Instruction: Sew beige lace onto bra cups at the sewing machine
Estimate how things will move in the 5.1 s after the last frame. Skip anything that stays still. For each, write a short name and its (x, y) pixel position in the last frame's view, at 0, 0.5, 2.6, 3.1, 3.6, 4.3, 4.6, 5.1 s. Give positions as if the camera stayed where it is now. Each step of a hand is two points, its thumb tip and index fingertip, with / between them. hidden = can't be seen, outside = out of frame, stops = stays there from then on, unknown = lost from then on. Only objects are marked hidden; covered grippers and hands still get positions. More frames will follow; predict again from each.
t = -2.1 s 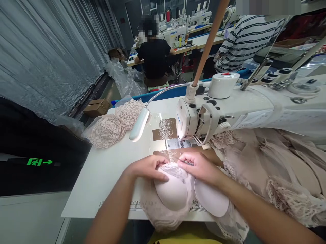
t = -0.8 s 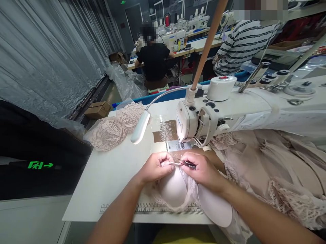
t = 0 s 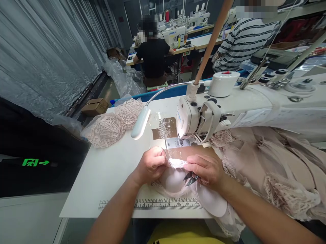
pale pink bra with lace trim: (193, 189) (192, 186) hidden (190, 187) (191, 191) (188, 192) stops
metal thread snips: (192, 178) (191, 159) (200, 156) stops
red and yellow handled scissors: hidden hidden outside outside (270, 208) (208, 177) stops
left hand: (165, 162)/(165, 170) (175, 162)/(174, 159) unknown
right hand: (188, 168)/(183, 169) (182, 159)/(183, 161) outside unknown

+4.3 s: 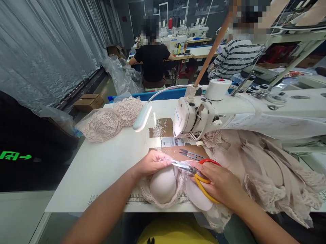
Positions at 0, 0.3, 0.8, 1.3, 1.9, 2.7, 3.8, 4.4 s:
red and yellow handled scissors: (199, 174) (198, 174) (198, 174) (198, 174) (196, 172) (200, 173) (197, 180) (199, 178)
left hand: (173, 162)/(175, 165) (173, 163)/(175, 167) (172, 164)/(174, 168) (172, 164)/(173, 168) (173, 166)/(174, 170) (173, 165)/(175, 169) (175, 170)/(178, 172) (174, 169)/(175, 172)
right hand: (197, 175)/(191, 164) (195, 174)/(190, 164) (193, 175)/(189, 165) (194, 173)/(190, 165) (191, 173)/(189, 167) (190, 176)/(187, 160) (189, 186)/(192, 180) (191, 182)/(188, 174)

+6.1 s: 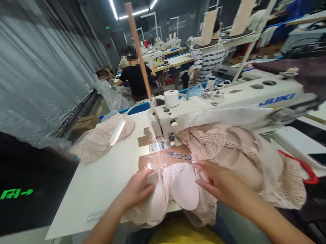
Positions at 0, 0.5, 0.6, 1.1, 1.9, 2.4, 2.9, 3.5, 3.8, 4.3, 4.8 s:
pale pink bra with lace trim: (170, 194) (132, 197) (122, 198) (79, 144) (99, 134) (99, 138) stops
metal thread snips: (179, 156) (179, 156) (179, 156) (179, 156) (179, 156) (170, 167) (269, 159) (269, 158) (266, 151) (246, 157) hidden
beige lace bra cup: hidden hidden hidden hidden hidden hidden (240, 161) (241, 160) (248, 159) (250, 156) (235, 156)
left hand: (152, 185)/(156, 177) (120, 203)/(127, 194) (115, 201)/(121, 189) (58, 156)/(64, 150) (103, 148)/(101, 139) (174, 194)/(184, 178) (230, 159)/(216, 131) (226, 154)/(217, 128) (241, 147)/(233, 132) (247, 135)/(234, 132) (231, 133)/(224, 135)

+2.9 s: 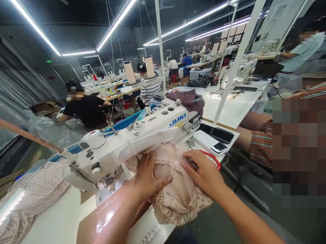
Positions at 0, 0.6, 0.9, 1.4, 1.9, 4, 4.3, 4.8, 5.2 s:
metal thread snips: (193, 164) (191, 164) (189, 158) (182, 168) hidden (193, 161) hidden hidden hidden
beige lace bra cup: (173, 178) (174, 175) (176, 174) (180, 170) (173, 174) hidden hidden outside outside
left hand: (168, 177)/(155, 153) (166, 172)/(156, 149) (168, 165)/(163, 152) (170, 153)/(164, 152) (160, 154)/(159, 155) unknown
right hand: (185, 166)/(183, 162) (184, 161)/(185, 161) (182, 157)/(182, 153) (182, 168)/(177, 164) (185, 156)/(178, 152) (178, 164)/(177, 155) (130, 222)/(123, 221) (131, 196)/(136, 197) (112, 229)/(104, 221)

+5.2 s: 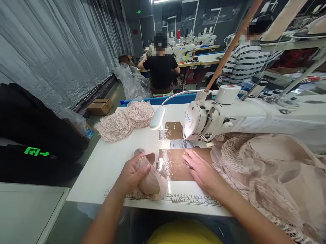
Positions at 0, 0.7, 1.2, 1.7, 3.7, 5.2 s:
metal thread snips: hidden (165, 173) (168, 174) (183, 173) (228, 175) (228, 175)
beige lace bra cup: (149, 178) (155, 205) (155, 207) (157, 206) (130, 156) (130, 156)
beige lace bra cup: hidden (158, 162) (160, 162) (162, 152) (210, 184) (212, 232)
left hand: (150, 165)/(151, 157) (166, 188)/(171, 170) (168, 189)/(173, 167) (165, 185)/(168, 166) outside/(200, 210) outside/(185, 179)
right hand: (191, 171)/(182, 161) (168, 174)/(172, 186) (169, 175)/(179, 188) (185, 175)/(179, 170) (208, 222)/(211, 222) (205, 242)/(200, 237)

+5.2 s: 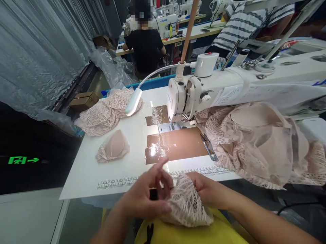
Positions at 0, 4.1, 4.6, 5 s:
beige lace bra cup: (186, 202) (189, 152) (187, 157) (185, 164)
right hand: (185, 209)/(183, 205) (188, 169)/(185, 164) unknown

